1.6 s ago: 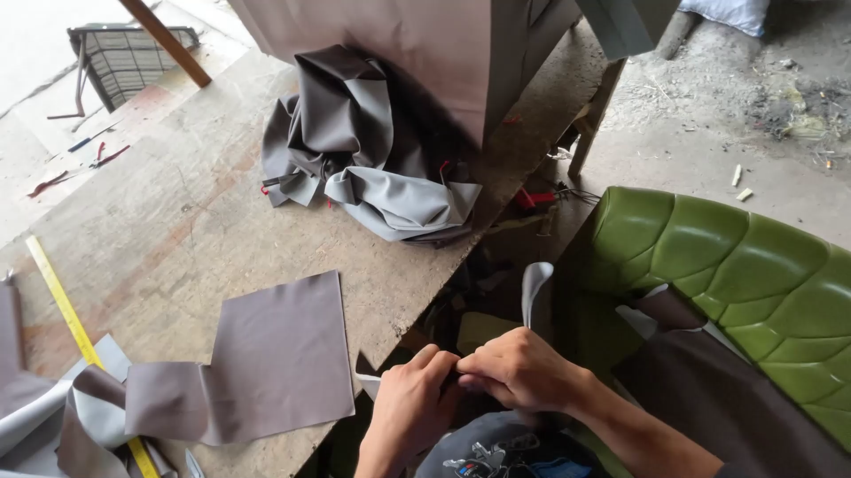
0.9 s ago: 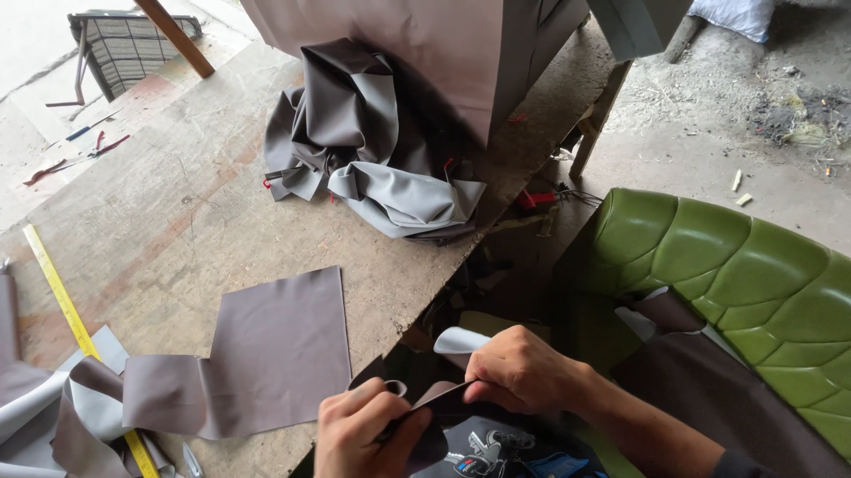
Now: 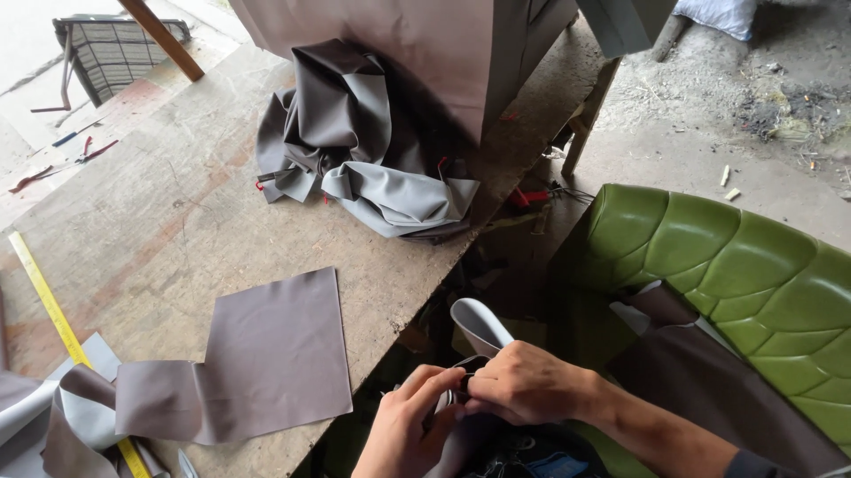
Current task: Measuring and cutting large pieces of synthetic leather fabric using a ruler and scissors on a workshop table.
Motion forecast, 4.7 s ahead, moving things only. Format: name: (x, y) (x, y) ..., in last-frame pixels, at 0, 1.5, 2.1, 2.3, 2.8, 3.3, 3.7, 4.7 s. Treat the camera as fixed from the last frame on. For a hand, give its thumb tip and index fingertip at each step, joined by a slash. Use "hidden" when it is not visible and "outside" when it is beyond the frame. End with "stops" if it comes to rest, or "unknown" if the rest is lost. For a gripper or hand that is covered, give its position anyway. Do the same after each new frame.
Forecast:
long folded brown leather piece: (472, 358) (455, 380) (463, 375) (488, 396) (506, 370) (552, 352) (527, 351) (330, 396)
brown-handled scissors: (186, 465) (186, 465) (186, 465) (186, 465) hidden hidden hidden outside
left hand: (466, 405)/(465, 373) (470, 398)/(472, 395) (468, 392)/(472, 390) (458, 391)/(469, 392) (437, 379)/(441, 380) (480, 370)/(483, 371) (479, 346)/(475, 329) outside
right hand: (466, 408)/(498, 399) (477, 397)/(499, 387) (481, 397)/(489, 391) (506, 409)/(508, 386) (566, 344)/(567, 337) (611, 294)/(607, 299) (574, 298)/(578, 306) (324, 348)/(316, 341)

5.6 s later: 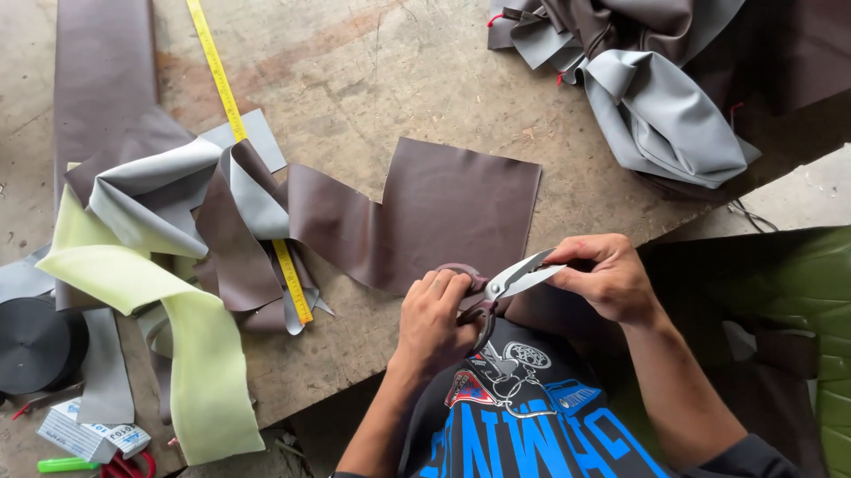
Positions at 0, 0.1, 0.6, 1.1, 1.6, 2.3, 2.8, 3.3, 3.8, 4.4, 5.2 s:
long folded brown leather piece: (552, 305) (555, 308) (561, 301) (678, 250) (491, 202) (464, 252) (506, 238) (435, 220) (548, 28) (500, 30) (500, 30)
brown-handled scissors: (489, 292) (502, 285) (504, 283) (342, 320) (341, 331) stops
brown leather panel: (459, 215) (459, 215) (459, 215) (459, 215) (459, 215) (459, 215) (459, 215) (459, 215) (459, 215) (451, 225) (508, 193)
left hand: (478, 315)/(471, 288) (484, 309)/(481, 283) (484, 304)/(485, 288) (355, 334)/(341, 342) (494, 246)/(487, 249) (436, 268)/(387, 250) (508, 281)/(505, 281) (458, 225)/(473, 251) (352, 20)/(346, 50) (364, 341)/(330, 340) (326, 334)/(314, 338)
right hand: (540, 274)/(540, 267) (545, 274)/(545, 269) (555, 268)/(552, 264) (756, 187)/(765, 180) (581, 203)/(609, 92) (508, 267)/(516, 215) (532, 257)/(548, 187) (511, 340)/(516, 293) (605, 121)/(658, 73) (512, 239)/(531, 216) (565, 213)/(583, 200)

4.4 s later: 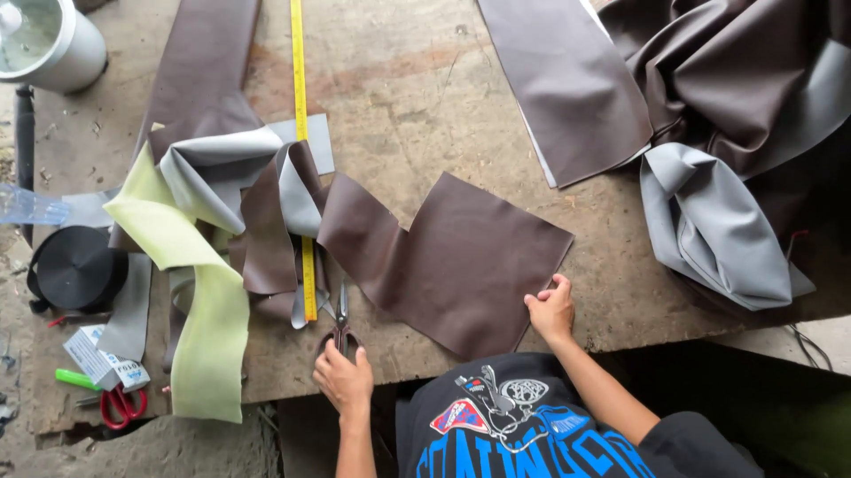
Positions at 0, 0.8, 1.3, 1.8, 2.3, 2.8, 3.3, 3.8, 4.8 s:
long yellow ruler: (302, 126) (302, 126) (300, 127) (201, 191) (10, 263) (50, 210) (609, 208) (703, 289) (633, 373)
brown leather panel: (472, 268) (529, 255) (552, 263) (549, 267) (576, 266) (577, 265) (472, 247) stops
left hand: (361, 351)/(330, 342) (328, 334)/(317, 335) (316, 298)/(312, 298) (218, 308)/(212, 313) (122, 396)/(118, 401) (174, 420)/(163, 426) (402, 361)/(403, 363) (416, 368)/(407, 375) (373, 274)/(348, 235)
right hand: (529, 296)/(555, 278) (591, 284)/(613, 276) (591, 305)/(640, 292) (598, 299)/(623, 270) (637, 296)/(667, 279) (606, 301)/(632, 282) (650, 310)/(652, 272) (619, 312)/(602, 277) (683, 388)/(671, 380)

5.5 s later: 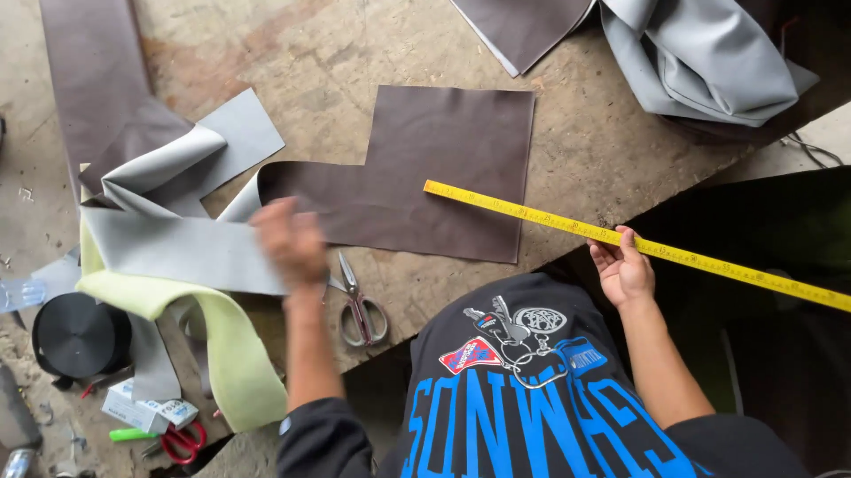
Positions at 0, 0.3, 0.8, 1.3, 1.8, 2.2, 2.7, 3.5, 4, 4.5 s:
brown-handled scissors: (358, 303) (358, 303) (358, 303) (358, 303) (358, 303) (358, 303) (358, 303) (358, 303) (356, 297) (376, 311)
long yellow ruler: (645, 246) (662, 243) (660, 245) (656, 240) (656, 223) (654, 227) (647, 226) (626, 220) (600, 222) (600, 222)
left hand: (309, 217)/(287, 206) (457, 219)/(459, 199) (454, 230)/(444, 225) (445, 214)/(437, 204) (446, 211)/(440, 200) (444, 208)/(439, 196) (443, 210)/(438, 199) (378, 286)/(360, 273) (380, 328)/(346, 313) (391, 346)/(381, 333)
right hand: (630, 228)/(618, 227) (624, 222)/(612, 228) (611, 214)/(593, 244) (602, 222)/(624, 235) (598, 221)/(630, 209) (597, 221)/(627, 212) (563, 228)/(581, 208) (508, 242)/(519, 214) (499, 233)/(520, 214) (497, 230)/(519, 216)

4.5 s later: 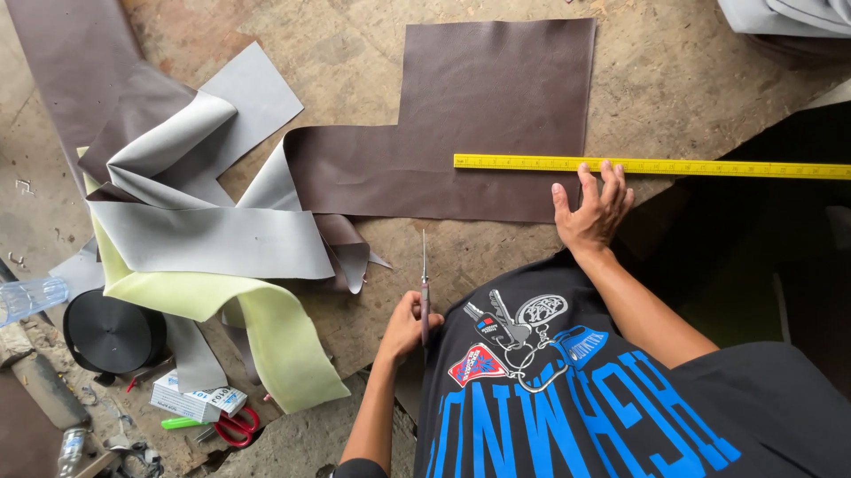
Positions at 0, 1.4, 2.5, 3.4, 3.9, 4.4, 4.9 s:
brown-handled scissors: (425, 285) (449, 258) (449, 236) (447, 217) (448, 197) (449, 186) (451, 163)
long yellow ruler: (665, 167) (665, 167) (665, 167) (679, 164) (678, 168) (680, 169) (687, 171)
left hand: (446, 320)/(430, 307) (465, 292)/(462, 279) (466, 270)/(465, 260) (460, 251)/(461, 242) (465, 231)/(464, 224) (464, 226)/(461, 217) (468, 202)/(466, 194)
right hand: (555, 187)/(581, 168) (557, 190)/(582, 172) (558, 190)/(582, 171) (576, 163)/(602, 141) stops

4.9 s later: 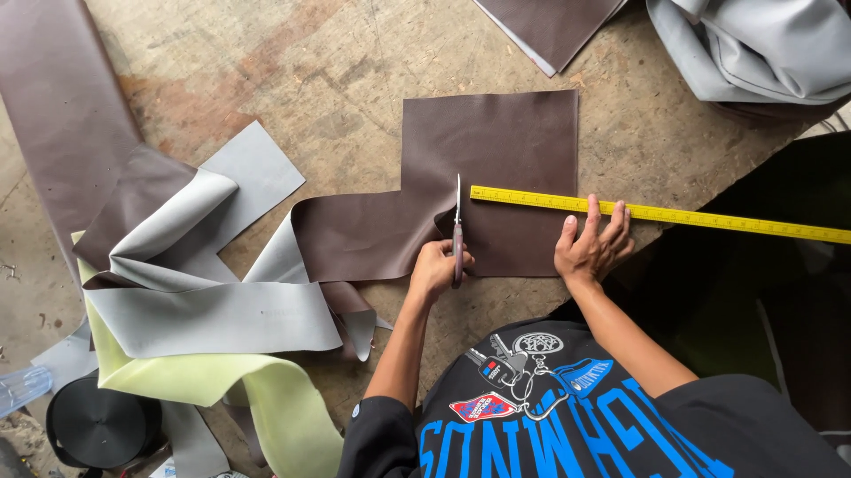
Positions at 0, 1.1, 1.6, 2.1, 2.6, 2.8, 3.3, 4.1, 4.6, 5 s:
brown-handled scissors: (457, 228) (456, 195) (456, 182) (456, 168) (457, 148) (457, 144) (454, 136) (391, 189) stops
long yellow ruler: (672, 216) (682, 214) (685, 211) (689, 207) (687, 207) (685, 207) (688, 207) (716, 215) (707, 95) (659, 128)
brown leather panel: (489, 183) (489, 183) (489, 183) (489, 183) (489, 183) (489, 183) (489, 183) (489, 183) (514, 185) (506, 211)
left hand: (474, 262)/(470, 252) (474, 230)/(469, 223) (474, 212)/(469, 207) (473, 199)/(468, 194) (473, 183)/(468, 178) (475, 175)/(469, 172) (471, 166)/(468, 161) (410, 210)/(384, 208) (491, 218)/(451, 207) (492, 258)/(474, 264)
right hand: (572, 219)/(592, 197) (572, 217)/(593, 196) (572, 216)/(593, 194) (572, 215)/(593, 192) (572, 216)/(593, 194) (571, 215)/(592, 194) (572, 214)/(593, 192) (616, 197)/(622, 185) (562, 117)/(556, 112) (525, 157)/(536, 155)

